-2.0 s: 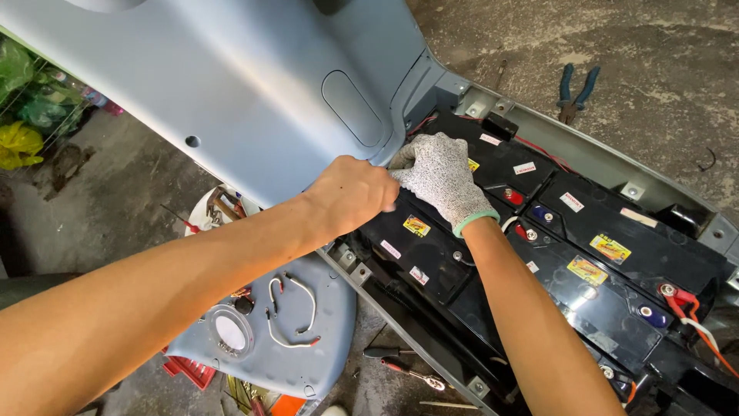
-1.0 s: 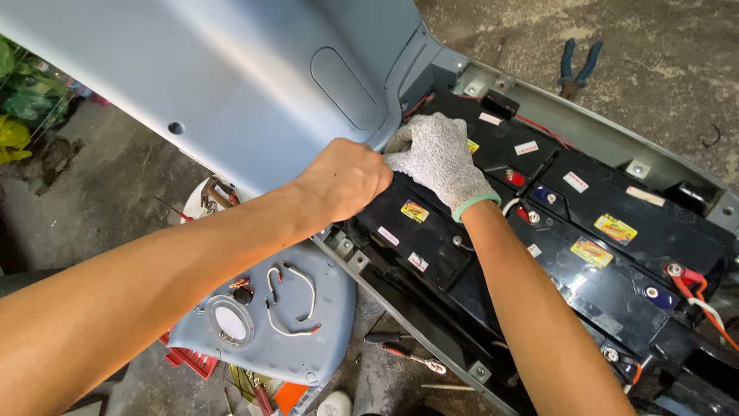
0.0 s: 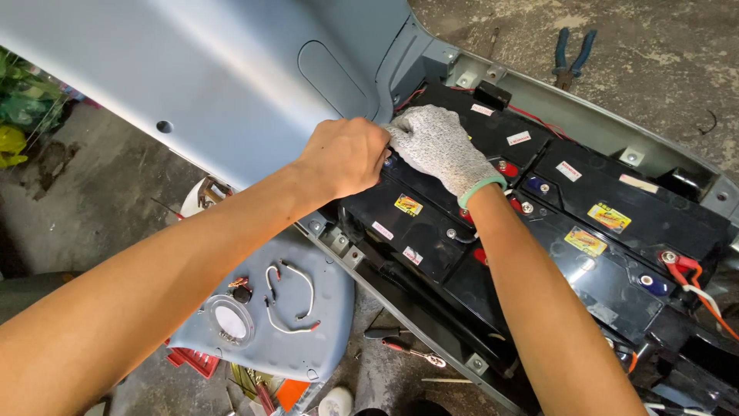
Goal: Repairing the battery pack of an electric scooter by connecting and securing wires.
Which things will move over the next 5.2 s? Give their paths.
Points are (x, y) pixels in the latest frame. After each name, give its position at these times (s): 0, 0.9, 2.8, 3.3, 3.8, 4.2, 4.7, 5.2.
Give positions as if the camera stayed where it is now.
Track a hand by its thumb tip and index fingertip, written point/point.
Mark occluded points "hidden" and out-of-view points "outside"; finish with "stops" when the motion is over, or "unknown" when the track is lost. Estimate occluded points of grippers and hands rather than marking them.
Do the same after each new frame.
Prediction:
grey work glove: hidden hidden outside outside outside (101, 406) (145, 356) (197, 313)
left hand: (379, 158)/(370, 157) (378, 156)/(376, 163) outside outside outside outside (125, 352)/(133, 333) (189, 336)/(204, 330)
right hand: (391, 131)/(395, 131) (398, 132)/(400, 129) (266, 317)/(254, 290) outside outside/(89, 400) (77, 351)/(92, 309) (135, 351)/(152, 327) (205, 310)/(219, 299)

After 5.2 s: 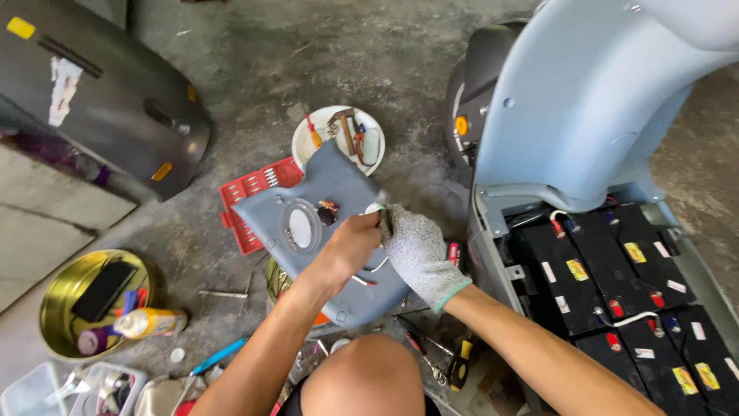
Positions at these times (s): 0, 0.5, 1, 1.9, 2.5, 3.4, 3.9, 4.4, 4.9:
grey work glove: (381, 220) (369, 215) (376, 215) (351, 188) (343, 206) hidden hidden hidden hidden
left hand: (374, 232)/(379, 236) (371, 246)/(376, 218) (372, 234)/(377, 233) (340, 169)/(350, 146) (351, 189)/(344, 158) (399, 223)/(398, 211) (398, 244)/(394, 229) (399, 248)/(396, 222) (408, 266)/(410, 248)
right hand: (385, 222)/(392, 222) (379, 226)/(387, 217) (383, 242)/(385, 237) (355, 256)/(366, 256) (369, 235)/(373, 229) (396, 241)/(401, 230) (396, 257)/(398, 249) (396, 250)/(399, 244) (397, 265)/(401, 256)

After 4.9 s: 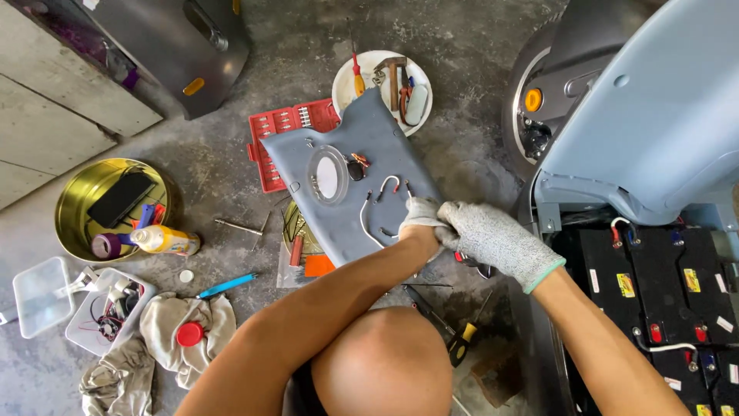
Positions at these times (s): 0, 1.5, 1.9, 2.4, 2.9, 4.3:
left hand: (444, 236)/(449, 217) (425, 102)/(476, 61) (408, 115)/(429, 70) (383, 87)/(398, 63) (426, 158)/(432, 123) (388, 197)/(383, 197)
right hand: (442, 233)/(448, 225) (423, 282)/(457, 233) (435, 239)/(455, 235) (380, 268)/(398, 267) (419, 238)/(430, 214) (394, 252)/(409, 231)

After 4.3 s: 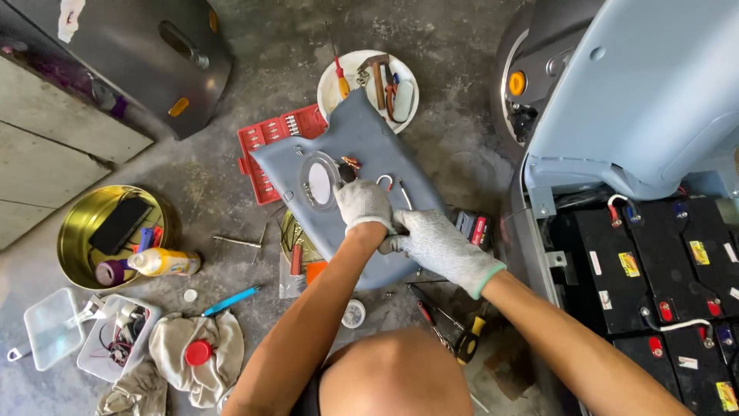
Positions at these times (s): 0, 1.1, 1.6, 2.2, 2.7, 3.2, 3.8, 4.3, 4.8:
left hand: (378, 197)/(374, 197) (377, 121)/(420, 106) (347, 140)/(353, 95) (421, 112)/(517, 118) (483, 284)/(538, 266) (417, 202)/(439, 177) (338, 127)/(339, 108) (334, 152)/(340, 132) (348, 158)/(430, 145)
right hand: (383, 252)/(397, 229) (405, 240)/(422, 216) (361, 242)/(378, 245) (409, 231)/(394, 218) (455, 283)/(447, 272) (423, 320)/(420, 310) (367, 268)/(387, 249) (346, 296)/(357, 289) (389, 301)/(378, 285)

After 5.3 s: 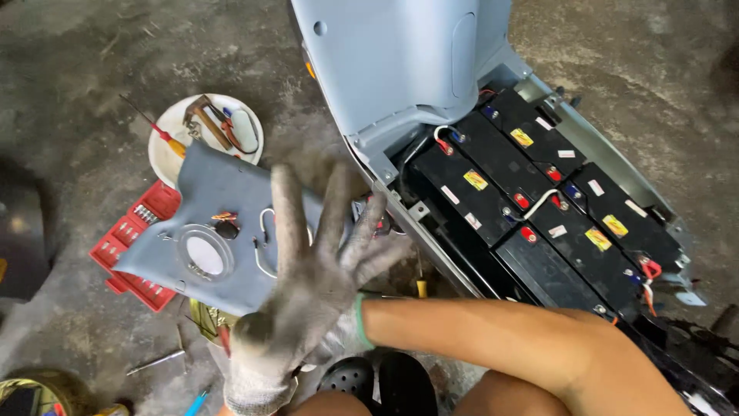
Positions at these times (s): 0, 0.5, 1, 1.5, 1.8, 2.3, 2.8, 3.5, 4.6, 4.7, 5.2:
short curved white jumper wire: (264, 211) (264, 211) (264, 211) (264, 211) (264, 211) (277, 208) (366, 203) (565, 192) (550, 189) (549, 190) (557, 186)
left hand: (203, 276)/(324, 184) (202, 176)/(251, 200) (214, 245)/(241, 240) (253, 276)/(248, 274) (255, 242)/(242, 243) (275, 209)/(264, 210) (416, 224)/(401, 222) (571, 193)/(559, 204) (560, 190)/(549, 199) stops
right hand: (304, 330)/(293, 320) (416, 174)/(423, 174) (441, 155)/(450, 154) (444, 151)/(462, 151) (463, 160)/(467, 158) (554, 325)/(546, 313) (600, 349)/(599, 337) (587, 339)/(593, 324) (583, 339)/(587, 326) (587, 337)/(590, 324) (592, 338)/(593, 325)

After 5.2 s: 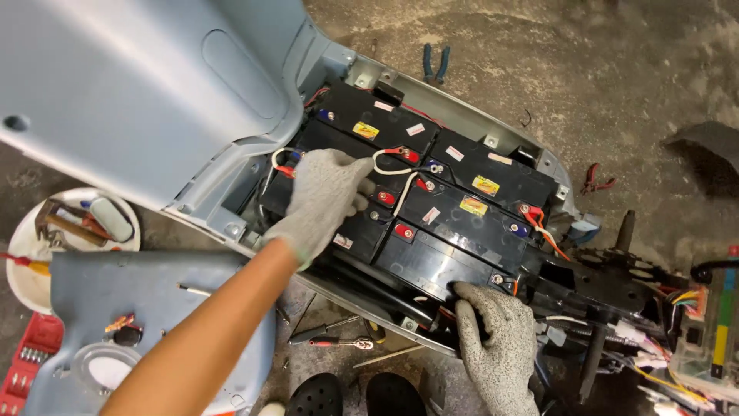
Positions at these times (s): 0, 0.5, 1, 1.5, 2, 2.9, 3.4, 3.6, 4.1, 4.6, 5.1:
long white jumper wire with red end: (183, 349) (183, 349) (199, 341) (174, 367) (324, 169) (324, 177) (321, 169) stops
white jumper wire with dark ends: (203, 292) (203, 292) (203, 292) (203, 292) (203, 292) (203, 292) (203, 292) (203, 292) (200, 301) (311, 291) (469, 278)
left hand: (369, 163)/(368, 178) (131, 350)/(139, 350) (168, 321)/(157, 340) (154, 347)/(160, 351) (306, 145)/(304, 170) (315, 142)/(295, 147) (228, 206)/(224, 242) (178, 297)/(185, 295) (220, 306)/(210, 314) unknown
right hand: (458, 304)/(458, 289) (464, 295)/(462, 285) (467, 303)/(467, 291) (454, 306)/(456, 290) (454, 313)/(454, 294) (455, 312)/(456, 294) (457, 313)/(458, 297) (462, 314)/(460, 302) (454, 305)/(454, 291) (470, 319)/(471, 306) (471, 339)/(474, 329)

